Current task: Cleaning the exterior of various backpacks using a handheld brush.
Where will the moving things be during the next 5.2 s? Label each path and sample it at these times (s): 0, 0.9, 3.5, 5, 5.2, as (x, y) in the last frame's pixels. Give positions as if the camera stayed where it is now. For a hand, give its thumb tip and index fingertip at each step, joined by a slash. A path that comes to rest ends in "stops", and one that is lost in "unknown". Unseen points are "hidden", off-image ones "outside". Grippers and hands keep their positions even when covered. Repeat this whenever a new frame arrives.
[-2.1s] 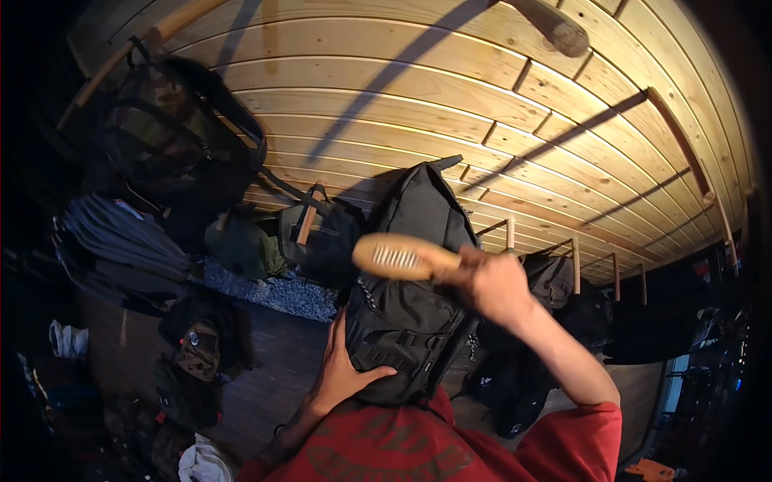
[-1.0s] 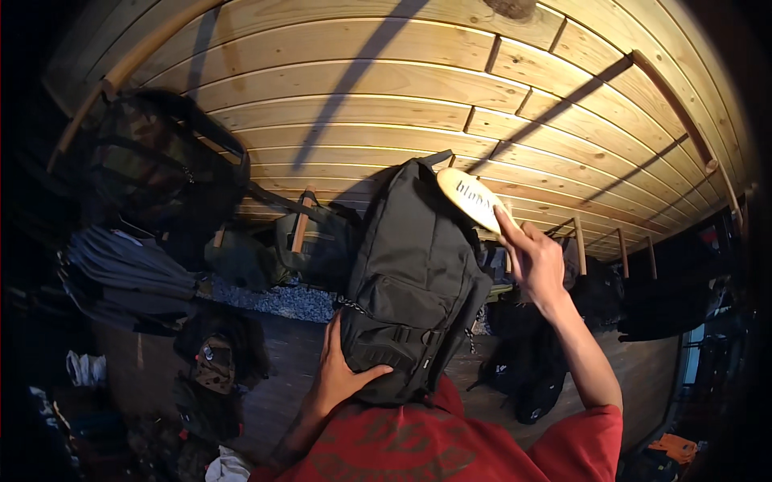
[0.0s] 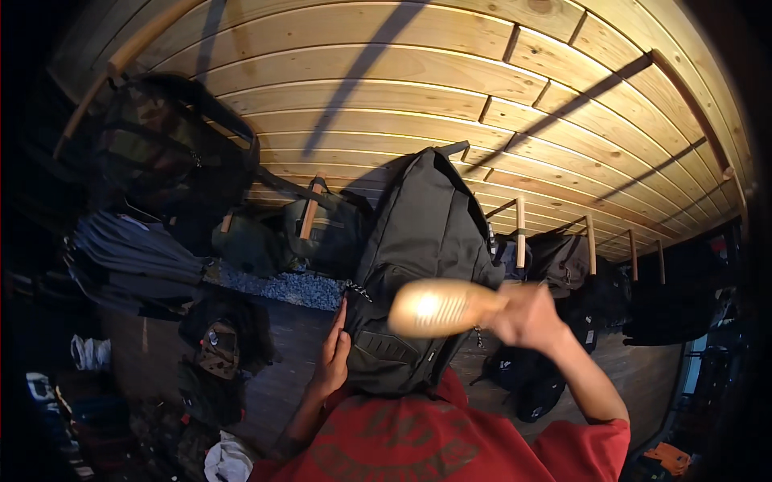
wooden hand brush: (452, 307) (400, 355) (470, 310) (436, 361) (408, 367)
left hand: (344, 331)/(344, 302) (300, 343)/(342, 303) (337, 332)/(338, 304) (347, 332)/(348, 305) (344, 330)/(346, 305)
right hand: (483, 321)/(483, 307) (437, 361)/(414, 349) (501, 314)/(491, 293) (458, 362)/(464, 341) (437, 370)/(428, 353)

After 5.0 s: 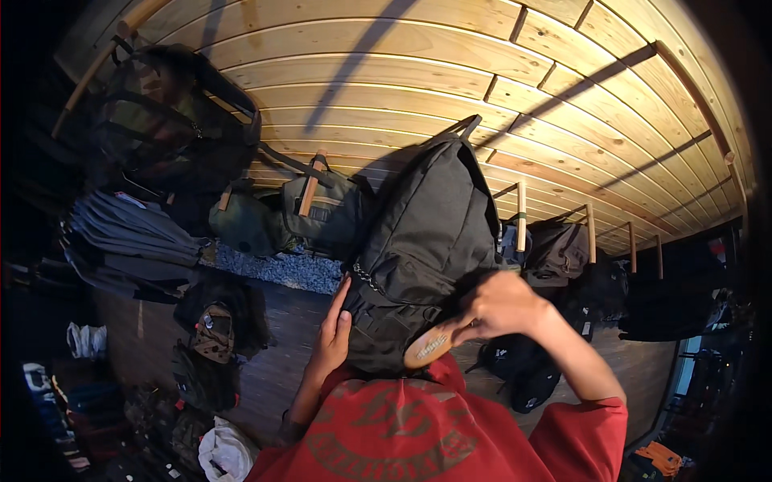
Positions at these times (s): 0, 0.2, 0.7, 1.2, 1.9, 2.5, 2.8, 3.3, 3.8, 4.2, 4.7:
black backpack: (422, 255) (425, 250) (417, 252) (410, 249) (410, 253) (422, 256) (419, 253) (441, 258) (482, 272) (434, 247) (424, 248)
wooden hand brush: (437, 341) (408, 346) (425, 317) (429, 282) (419, 232) (560, 194) (535, 266) (509, 292) (557, 332) (525, 257) (494, 272)
left hand: (346, 310)/(347, 282) (343, 308)/(346, 282) (335, 308)/(337, 281) (330, 311)/(332, 286) (353, 318)/(339, 284) (311, 312)/(332, 281) (306, 273)/(319, 258) (370, 240)/(389, 250) (412, 290)/(415, 269) (387, 312)/(362, 266) (403, 305)/(379, 271)
right hand: (459, 343)/(465, 322) (439, 349)/(430, 332) (460, 329)/(468, 315) (457, 299)/(452, 279) (444, 257)/(441, 235) (559, 226)/(587, 200) (496, 287)/(513, 284) (460, 313)/(479, 307) (503, 339)/(509, 333) (463, 293)/(464, 287) (472, 297)/(467, 297)

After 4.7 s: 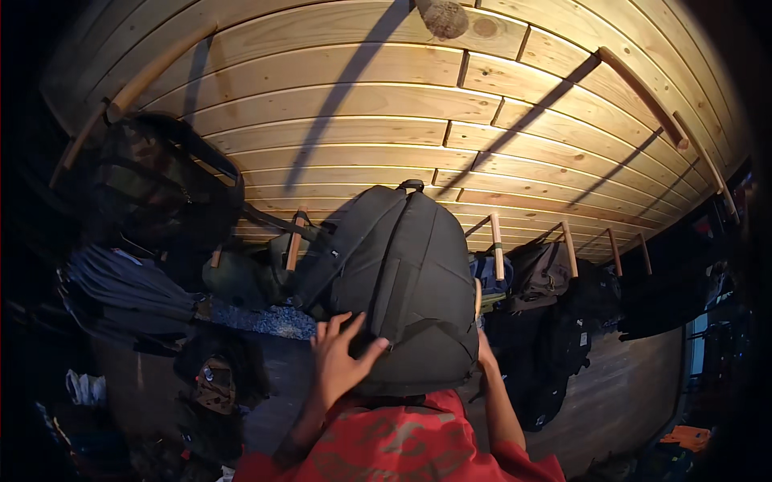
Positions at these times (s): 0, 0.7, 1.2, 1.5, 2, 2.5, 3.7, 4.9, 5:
black backpack: (404, 289) (388, 292) (388, 297) (399, 295) (401, 291) (400, 288) (390, 283) stops
wooden hand brush: (478, 301) (454, 290) (437, 293) (513, 312) (443, 335) (434, 327) (393, 242) (417, 288) (413, 280)
left hand: (386, 345)/(362, 316) (311, 291)/(320, 294) (308, 304)/(313, 276) (366, 345)/(359, 310) (399, 365)/(399, 318) (422, 400)/(432, 369) (415, 393)/(426, 360) (415, 383)/(418, 361) (415, 383)/(419, 360)
right hand: (460, 329)/(456, 329) (421, 345)/(437, 319) (415, 350)/(431, 331) (480, 351)/(480, 373) (433, 368)/(429, 378) (455, 343)/(455, 351) (420, 253)/(414, 254) (444, 285)/(440, 287) (443, 280)/(438, 281)

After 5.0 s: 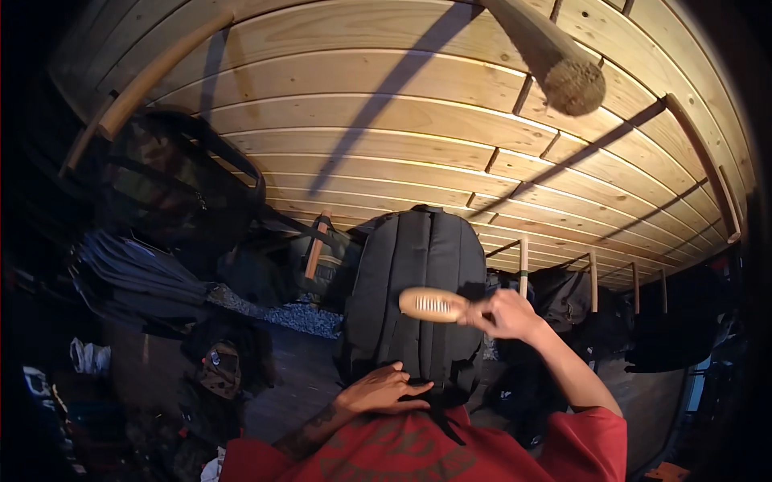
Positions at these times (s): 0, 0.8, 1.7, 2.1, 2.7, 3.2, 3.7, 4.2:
wooden hand brush: (439, 306) (446, 374) (462, 371) (456, 237) (458, 365) (447, 229) (423, 343) (444, 317)
left hand: (426, 408)/(432, 385) (428, 410)/(435, 387) (431, 404)/(436, 385) (434, 404)/(439, 382) (432, 405)/(439, 386) (432, 401)/(439, 381) (429, 402)/(437, 384) (389, 375)/(392, 365)
right hand: (470, 311)/(464, 311) (471, 380)/(467, 376) (482, 383)/(473, 372) (465, 262)/(465, 246) (467, 385)/(466, 365) (451, 251)/(453, 239) (444, 364)/(440, 347) (438, 359)/(469, 317)

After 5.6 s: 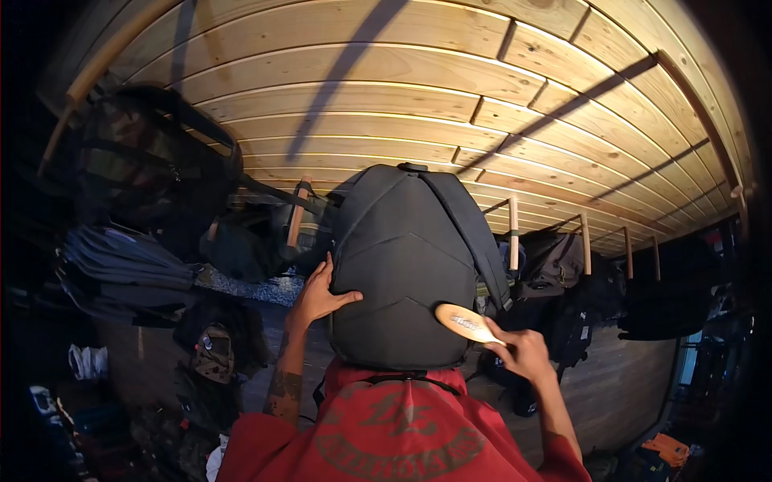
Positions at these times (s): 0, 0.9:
wooden hand brush: (470, 325) (393, 363)
left hand: (361, 299)/(325, 255) (341, 271)/(332, 250)
right hand: (481, 346)/(479, 319) (436, 354)/(437, 345)

